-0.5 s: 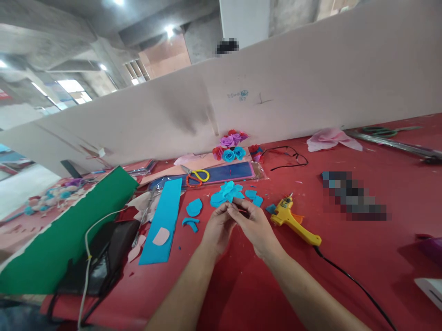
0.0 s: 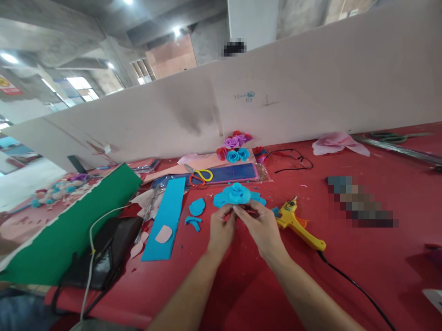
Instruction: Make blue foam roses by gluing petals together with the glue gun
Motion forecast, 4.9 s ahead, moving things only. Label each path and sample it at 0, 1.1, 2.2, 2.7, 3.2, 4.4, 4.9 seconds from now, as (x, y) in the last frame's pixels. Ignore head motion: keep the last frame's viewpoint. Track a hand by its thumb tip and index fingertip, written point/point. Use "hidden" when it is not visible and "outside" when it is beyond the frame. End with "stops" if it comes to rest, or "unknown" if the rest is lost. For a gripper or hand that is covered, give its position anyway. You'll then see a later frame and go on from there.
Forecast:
blue foam rose: (238, 193) (244, 199) (216, 198) (212, 186) (216, 185) hidden (169, 189)
left hand: (239, 209)/(245, 208) (233, 207)/(235, 199) (227, 203)/(230, 205) (219, 197)/(222, 201) (221, 198)/(222, 200) unknown

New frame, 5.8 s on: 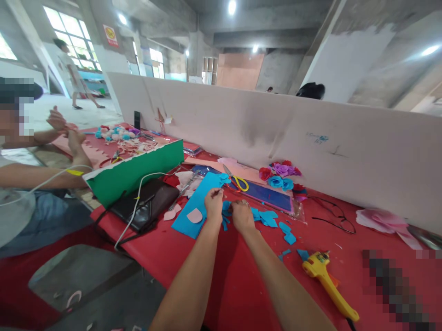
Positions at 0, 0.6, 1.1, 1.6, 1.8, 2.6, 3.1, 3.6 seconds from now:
blue foam rose: (222, 179) (222, 179) (231, 182) (233, 183) (224, 183) (238, 185) stops
blue foam petal: hidden (234, 196) (243, 202) (244, 202) (244, 202) (254, 208) stops
left hand: (222, 189)/(223, 192) (227, 186)/(227, 191) (240, 197)/(238, 196) (242, 197)/(238, 195) (239, 197)/(234, 196) (250, 208)/(248, 199) (255, 209)/(249, 207) (253, 207)/(245, 208)
right hand: (233, 208)/(230, 210) (236, 200)/(233, 202) (246, 206)/(245, 206) (249, 206)/(248, 208) (249, 208)/(250, 211) (261, 210)/(260, 211) (260, 211)/(261, 209) (256, 212)/(260, 210)

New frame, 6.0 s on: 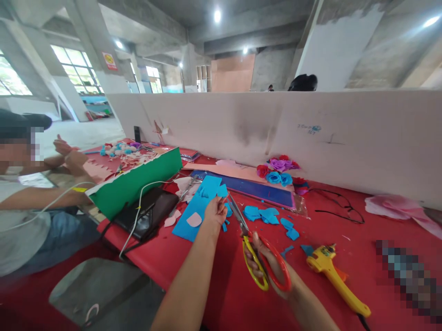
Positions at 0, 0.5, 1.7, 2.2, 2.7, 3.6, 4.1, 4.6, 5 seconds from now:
blue foam rose: (207, 192) (207, 192) (210, 190) (211, 187) (212, 187) (214, 186) (217, 185) (219, 187) (215, 185)
scissors with yellow and red handles: (253, 246) (252, 245) (258, 241) (259, 242) (260, 242) (263, 241) (265, 240) (263, 240) (266, 236)
blue foam petal: (222, 191) (223, 191) (229, 192) (231, 193) stops
left hand: (223, 197)/(218, 199) (226, 196)/(220, 200) (233, 192)/(223, 201) (235, 193)/(226, 202) (236, 194)/(228, 201) (235, 194)/(229, 201) (239, 196)/(235, 204) (241, 198)/(237, 204) (238, 196)/(232, 204)
right hand: (253, 232)/(249, 251) (255, 230)/(245, 242) (261, 227)/(246, 233) (264, 224)/(255, 248) (268, 225)/(258, 255) (269, 224)/(264, 253) (271, 223)/(263, 248) (270, 223)/(265, 257) (271, 223)/(264, 252)

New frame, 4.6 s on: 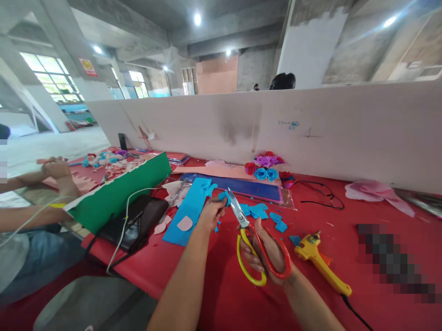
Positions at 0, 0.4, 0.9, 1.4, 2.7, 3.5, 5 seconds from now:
blue foam rose: (207, 188) (203, 186) (198, 189) (197, 189) (249, 201) (259, 216) (259, 216)
yellow glue gun: (318, 260) (318, 260) (318, 260) (318, 260) (318, 260) (318, 260) (281, 259)
scissors with yellow and red handles: (251, 235) (255, 232) (243, 188) stops
blue foam petal: (223, 197) (221, 196) (211, 197) (208, 193) (261, 221) (256, 239) (255, 240)
left hand: (229, 197)/(226, 203) (226, 196)/(221, 203) (218, 199)/(215, 199) (211, 195)/(208, 200) (259, 216)/(258, 215) (257, 232)/(255, 231) (254, 243)/(252, 235)
right hand: (256, 218)/(252, 252) (257, 218)/(252, 247) (241, 196)/(237, 189) (221, 198)/(221, 198) (263, 217)/(260, 216) (327, 272)/(323, 255) (272, 264)/(277, 274)

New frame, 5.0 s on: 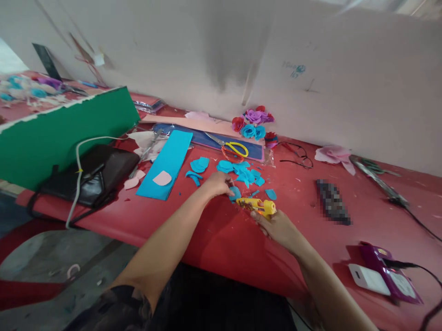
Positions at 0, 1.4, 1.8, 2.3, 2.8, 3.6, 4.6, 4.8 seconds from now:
blue foam rose: (242, 172) (242, 172) (242, 172) (242, 172) (251, 176) (245, 158) (235, 150) (242, 157)
yellow glue gun: (260, 207) (269, 203) (281, 198) (285, 202) (290, 207) stops
blue foam petal: (235, 193) (235, 194) (236, 191) (244, 194) (247, 196) (266, 175) (273, 174) (272, 171)
left hand: (234, 195)/(233, 189) (234, 195)/(233, 189) (235, 192)/(232, 185) (243, 192)/(241, 180) (244, 191)/(243, 182) (241, 167)/(241, 173) (243, 165)/(241, 170) (251, 172)/(247, 176)
right hand: (250, 211)/(252, 217) (259, 206)/(256, 208) (272, 203)/(281, 201) (249, 185)/(249, 185) (245, 187)/(247, 189) (272, 172)/(267, 170) (281, 170)/(277, 169) (279, 170)/(276, 170)

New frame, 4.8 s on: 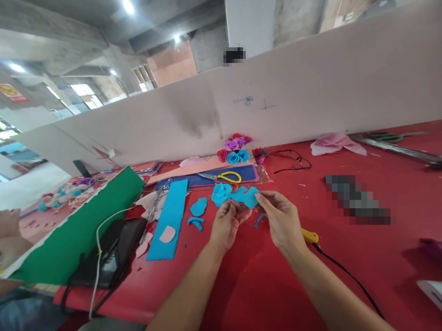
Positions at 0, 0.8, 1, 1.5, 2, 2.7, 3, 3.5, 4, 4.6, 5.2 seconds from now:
blue foam rose: (221, 193) (231, 196) (231, 196) (232, 196) (231, 195) (233, 196) (234, 198) stops
left hand: (236, 203)/(237, 208) (245, 205)/(246, 200) (245, 205)/(246, 199) (245, 206)/(246, 197) (243, 204)/(245, 197) (245, 205)/(246, 199) (246, 206)/(245, 199) (245, 206)/(245, 197) (246, 208)/(247, 202) (246, 209)/(248, 206) (244, 209)/(245, 213)
right hand: (257, 194)/(258, 193) (254, 197)/(255, 199) (254, 198)/(254, 200) (252, 199)/(253, 201) (253, 198)/(254, 201) (251, 199)/(251, 202) (252, 201)/(249, 201) (248, 202)/(243, 197) (244, 206)/(243, 196) (245, 205)/(241, 196) (241, 209)/(235, 203)

